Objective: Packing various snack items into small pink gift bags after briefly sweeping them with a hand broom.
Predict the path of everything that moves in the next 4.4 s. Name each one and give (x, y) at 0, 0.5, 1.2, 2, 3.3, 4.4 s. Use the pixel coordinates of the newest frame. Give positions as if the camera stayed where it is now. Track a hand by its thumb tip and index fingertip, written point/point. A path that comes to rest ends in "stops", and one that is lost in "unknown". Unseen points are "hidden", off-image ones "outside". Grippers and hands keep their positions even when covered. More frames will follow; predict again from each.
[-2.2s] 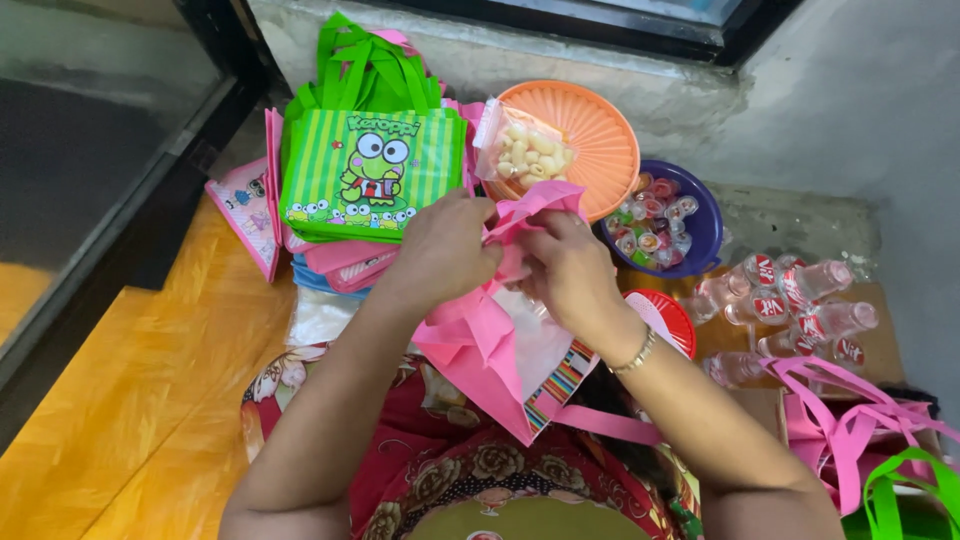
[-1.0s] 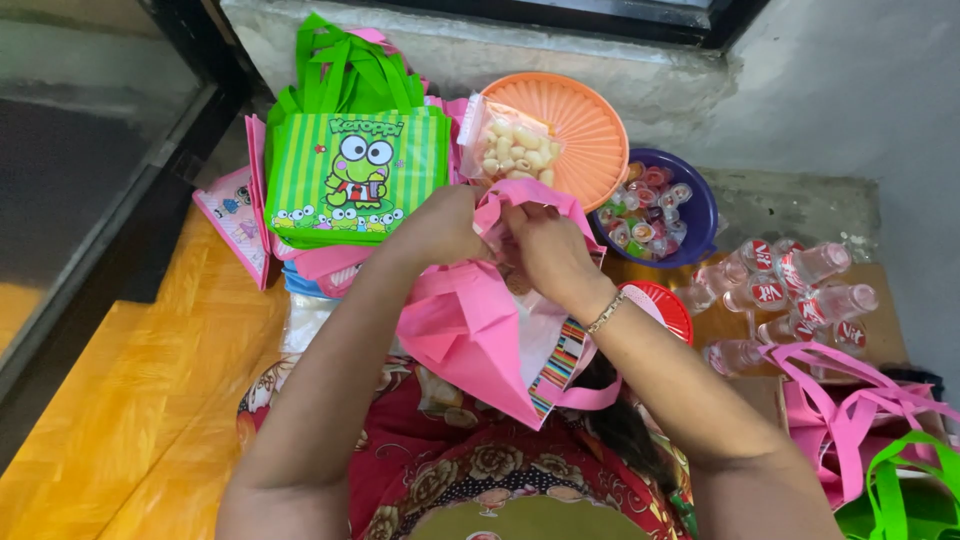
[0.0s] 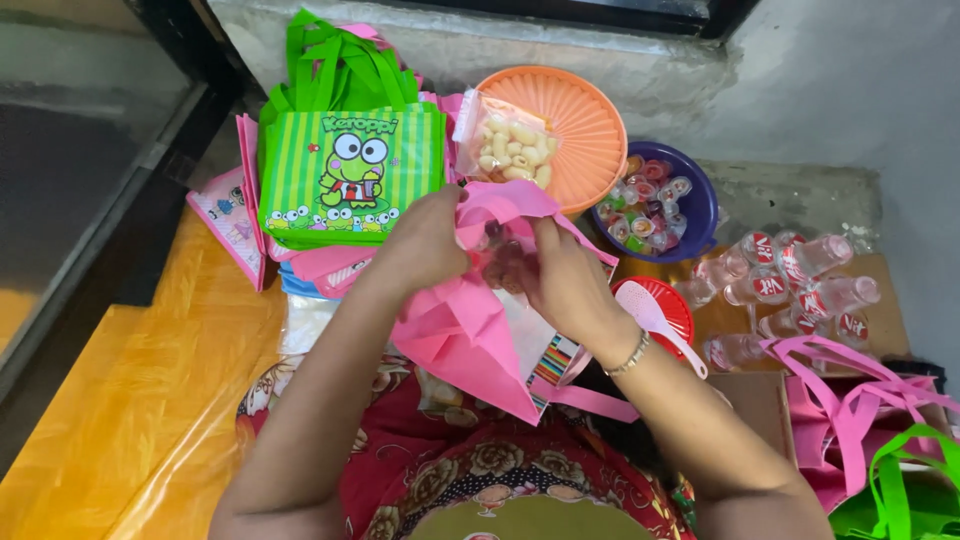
pink gift bag: (498, 307) (487, 304) (482, 305) (484, 299) (507, 328) (504, 317)
packet of pale puffed snacks: (509, 144) (509, 144) (509, 144) (500, 137) (607, 355) (487, 344)
packet of brown snacks: (506, 260) (487, 253) (504, 281) (503, 284) (502, 295) (511, 300)
left hand: (468, 262)/(465, 200) (435, 264)/(459, 235) (455, 234)/(425, 236) (418, 290)/(412, 253) (437, 333)/(487, 269) (439, 353)/(488, 277)
right hand: (512, 258)/(527, 222) (484, 279)/(486, 250) (467, 400)/(487, 379) (511, 173)/(514, 113) (593, 371)/(605, 323) (532, 418)/(500, 351)

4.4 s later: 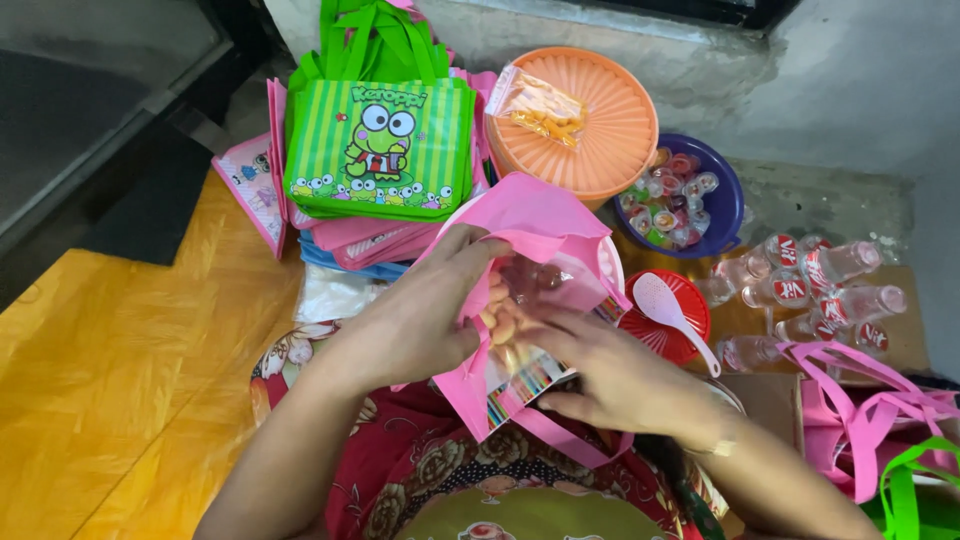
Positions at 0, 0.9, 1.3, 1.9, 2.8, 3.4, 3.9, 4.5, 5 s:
pink gift bag: (525, 297) (508, 276) (505, 287) (518, 306) (514, 302) (518, 298) (519, 298) (512, 293) (523, 306)
packet of pale puffed snacks: (506, 322) (495, 307) (496, 312) (515, 357) (515, 350) (525, 365) (511, 351) (497, 346) (499, 332)
packet of orange snack sticks: (540, 110) (528, 102) (609, 98) (532, 304) (508, 280) (500, 285) (493, 288) (480, 290) (499, 284)
packet of brown snacks: (534, 279) (511, 262) (515, 268) hidden hidden hidden hidden hidden (556, 263)
left hand: (459, 327)/(512, 255) (445, 316)/(496, 247) (452, 318)/(493, 250) (462, 323)/(510, 250) (450, 324)/(505, 242) (498, 353)/(553, 278) (444, 311)/(512, 273) (454, 319)/(458, 254) (436, 332)/(484, 258)
right hand: (544, 400)/(518, 331) (527, 132)/(551, 66) (595, 110)/(617, 77) (535, 321)/(544, 280) (493, 313)/(512, 265) (508, 307)/(501, 277) (496, 314)/(509, 265) (502, 329)/(486, 265) (513, 366)/(497, 305)

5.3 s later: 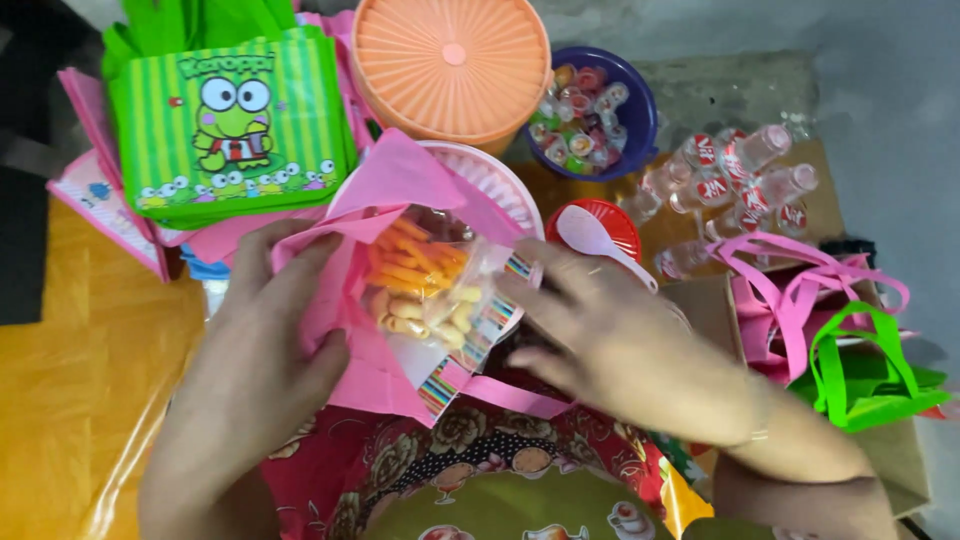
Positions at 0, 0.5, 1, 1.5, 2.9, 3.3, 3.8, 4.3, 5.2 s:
pink gift bag: (420, 285) (421, 278) (412, 284) (406, 288) (393, 305) (400, 314) (400, 309) (403, 309) (412, 304)
packet of pale puffed snacks: (427, 315) (434, 312) (428, 314) (411, 320) (380, 345) (374, 355) (366, 368) (386, 358) (408, 391)
packet of orange snack sticks: (415, 260) (427, 256) (422, 261) (400, 269) (374, 289) (387, 289) (393, 286) (399, 276) (386, 302)
packet of brown snacks: (447, 228) (452, 229) (441, 232) (429, 234) (408, 259) (388, 260) (395, 258) hidden hidden
small clear water bottle: (684, 258) (684, 258) (676, 263) (669, 268) (470, 308) (391, 324) hidden hidden hidden
left hand: (332, 333)/(339, 238) (344, 337)/(336, 246) (338, 341)/(331, 251) (333, 347)/(335, 249) (306, 378)/(352, 255) (338, 378)/(355, 246) (339, 372)/(355, 256) (325, 363)/(334, 245) (328, 385)/(348, 263)
right hand: (520, 357)/(499, 276) (685, 212)/(694, 197) (663, 287)/(665, 277) (675, 246)/(682, 249) (518, 322)/(510, 289) (401, 333)/(402, 325) (368, 385)/(371, 341) (443, 309)/(413, 255) (364, 334)/(359, 272)

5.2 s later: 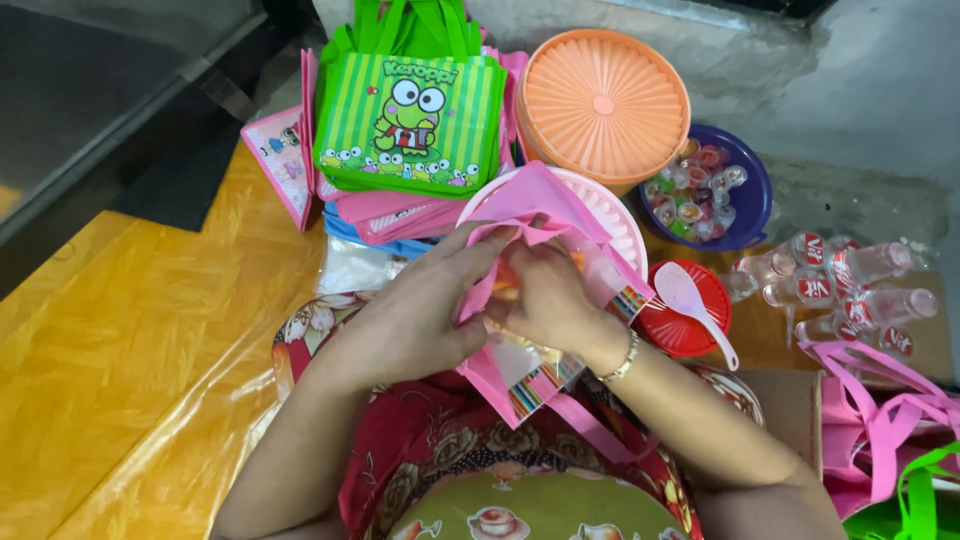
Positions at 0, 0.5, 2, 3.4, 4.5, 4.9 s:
pink gift bag: (543, 288) (543, 294) (526, 292) (525, 300) (544, 293) (542, 294)
packet of pale puffed snacks: (537, 351) (515, 313) (534, 324) (542, 325) stops
packet of orange snack sticks: (507, 285) (541, 257) (524, 266) (520, 270) (517, 244) (515, 240)
left hand: (471, 326)/(521, 232) (492, 329)/(491, 218) (492, 300)/(481, 202) (498, 297)/(493, 198) (517, 275)/(499, 225) (505, 269)/(498, 218)
right hand: (481, 306)/(492, 254) (477, 332)/(491, 299) (541, 302)/(520, 239) (511, 268)/(499, 241) (626, 318)/(650, 286) (588, 344)/(597, 340)

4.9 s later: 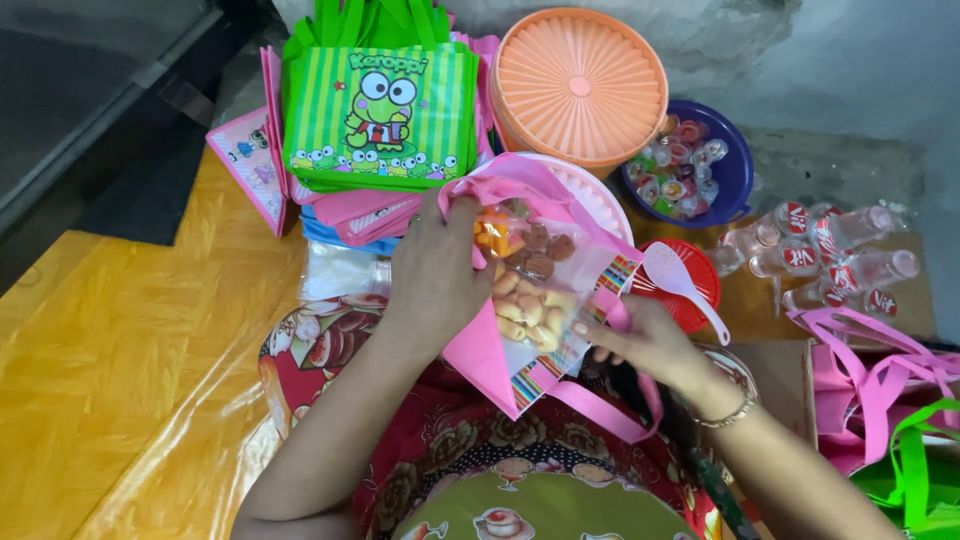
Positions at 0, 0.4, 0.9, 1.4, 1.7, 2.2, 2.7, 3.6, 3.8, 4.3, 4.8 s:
pink gift bag: (528, 285) (541, 280) (547, 271) (558, 273) (569, 275) (572, 230) (573, 227) (563, 218) (570, 215) (562, 211) (584, 225)
packet of pale puffed snacks: (528, 310) (537, 294) (556, 287) (561, 285) (572, 288) hidden hidden hidden hidden hidden hidden
packet of orange snack sticks: (497, 233) (500, 229) (542, 233) (556, 238) (555, 242) hidden hidden (538, 208) (544, 205) (550, 207) (557, 209)
left hand: (488, 262)/(477, 210) (494, 257)/(489, 209) (532, 254)/(525, 218) (531, 282)/(557, 212) (510, 262)/(560, 219) (630, 294)/(596, 253) (574, 271)/(556, 278) (574, 279)/(591, 249) (577, 287)/(621, 209) (554, 266)/(568, 258) (561, 264)/(578, 263)
right hand: (578, 332)/(587, 327) (567, 303)/(582, 277) (564, 273)/(595, 233) (585, 259)/(582, 243) (636, 233)/(617, 195) (691, 265)/(680, 130) (833, 274)/(809, 161) (775, 260)/(738, 227) (723, 195)/(695, 142) (652, 187)/(653, 163) (727, 272)/(713, 224)

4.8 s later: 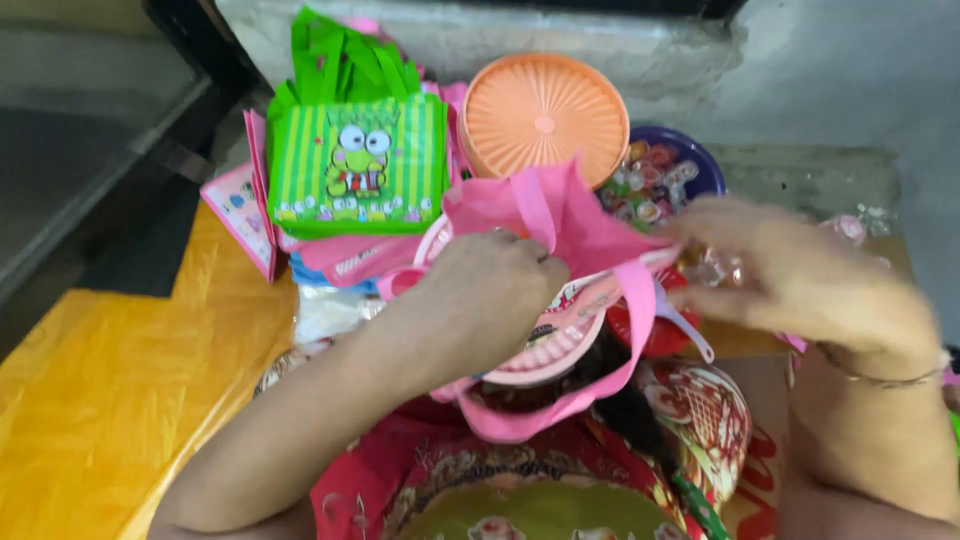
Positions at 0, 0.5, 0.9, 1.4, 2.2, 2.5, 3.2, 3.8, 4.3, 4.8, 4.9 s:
pink gift bag: (540, 262) (534, 283) (523, 307) (525, 298) (528, 286) (527, 263) (502, 283) (504, 285) (521, 276) stops
packet of orange snack sticks: (509, 252) (515, 254) (516, 289) (519, 293) (521, 283) (525, 263) (509, 280) (513, 280) (521, 273) stops
small clear water bottle: hidden hidden (474, 325) (478, 319) (483, 311) (487, 292) (471, 312) (475, 311) (482, 303) stops
left hand: (520, 301)/(537, 298) (561, 338)/(531, 311) (507, 258)/(529, 176) (475, 298)/(434, 213) (418, 195)/(404, 188) (354, 257)/(340, 254) (431, 341)/(418, 340) (402, 331)/(403, 322) (475, 209)/(487, 198) (471, 183)/(465, 177) (485, 187)/(469, 178)
right hand: (674, 300)/(660, 256) (573, 342)/(564, 275) (570, 351)/(576, 350) (576, 369)/(570, 359) (635, 210)/(626, 139) (613, 172)/(616, 189) (601, 239)/(597, 218) (554, 252)/(531, 237) (573, 347)/(554, 307) (579, 343)/(582, 336) (578, 347)/(580, 339)

